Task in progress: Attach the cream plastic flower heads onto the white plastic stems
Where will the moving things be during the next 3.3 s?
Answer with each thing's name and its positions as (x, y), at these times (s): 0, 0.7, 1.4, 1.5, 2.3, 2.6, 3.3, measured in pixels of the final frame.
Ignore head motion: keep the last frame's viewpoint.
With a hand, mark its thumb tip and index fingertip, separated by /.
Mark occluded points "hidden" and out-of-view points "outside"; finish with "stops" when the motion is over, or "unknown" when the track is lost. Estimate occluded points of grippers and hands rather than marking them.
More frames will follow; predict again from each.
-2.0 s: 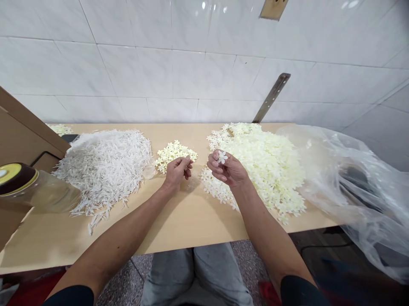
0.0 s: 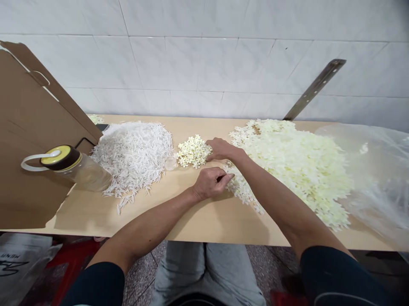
left hand: (232, 176)/(224, 184) (233, 175)/(222, 184) (238, 183)/(227, 189) (237, 183)/(228, 188) (239, 186)/(228, 190) (240, 190)/(230, 193) (240, 185)/(229, 190)
right hand: (208, 160)/(206, 148) (205, 149)/(202, 140) (203, 158)/(200, 145) (201, 157)/(198, 147) (213, 157)/(216, 157) (210, 165)/(211, 162) (208, 150)/(211, 152)

